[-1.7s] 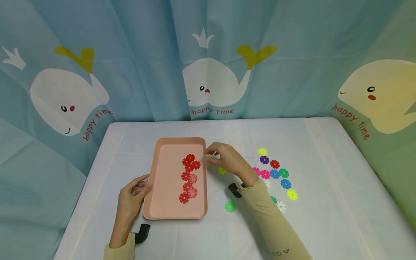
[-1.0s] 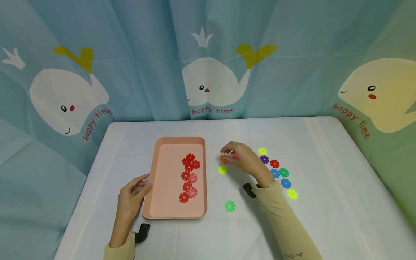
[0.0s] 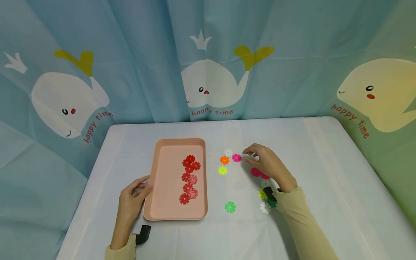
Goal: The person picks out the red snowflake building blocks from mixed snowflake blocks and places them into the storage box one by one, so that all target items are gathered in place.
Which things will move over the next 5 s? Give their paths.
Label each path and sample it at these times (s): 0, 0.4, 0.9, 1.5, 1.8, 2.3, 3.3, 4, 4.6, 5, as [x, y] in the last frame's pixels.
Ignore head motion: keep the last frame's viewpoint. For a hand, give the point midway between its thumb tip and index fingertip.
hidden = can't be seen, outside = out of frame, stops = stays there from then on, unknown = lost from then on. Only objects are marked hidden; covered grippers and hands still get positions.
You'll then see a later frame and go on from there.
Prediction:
red snowflake block: [274, 164] [274, 164] [274, 164] [274, 164] [274, 164] [275, 163] [273, 163] [267, 163] [255, 160] [249, 159]
right hand: [253, 158] [260, 160] [267, 162] [276, 163] [279, 164] [279, 164] [278, 166] [271, 166] [260, 164] [254, 162]

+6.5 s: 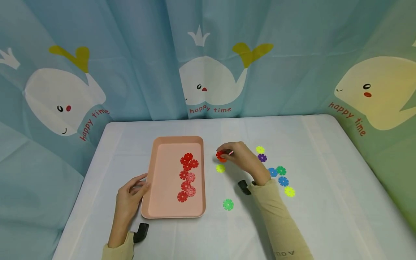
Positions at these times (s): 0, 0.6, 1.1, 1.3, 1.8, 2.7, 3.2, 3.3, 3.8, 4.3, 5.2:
red snowflake block: [220, 155] [214, 153] [206, 152] [205, 152] [200, 151] [193, 153] [191, 154] [190, 154] stops
right hand: [227, 156] [221, 153] [214, 152] [212, 152] [207, 151] [199, 152] [198, 153] stops

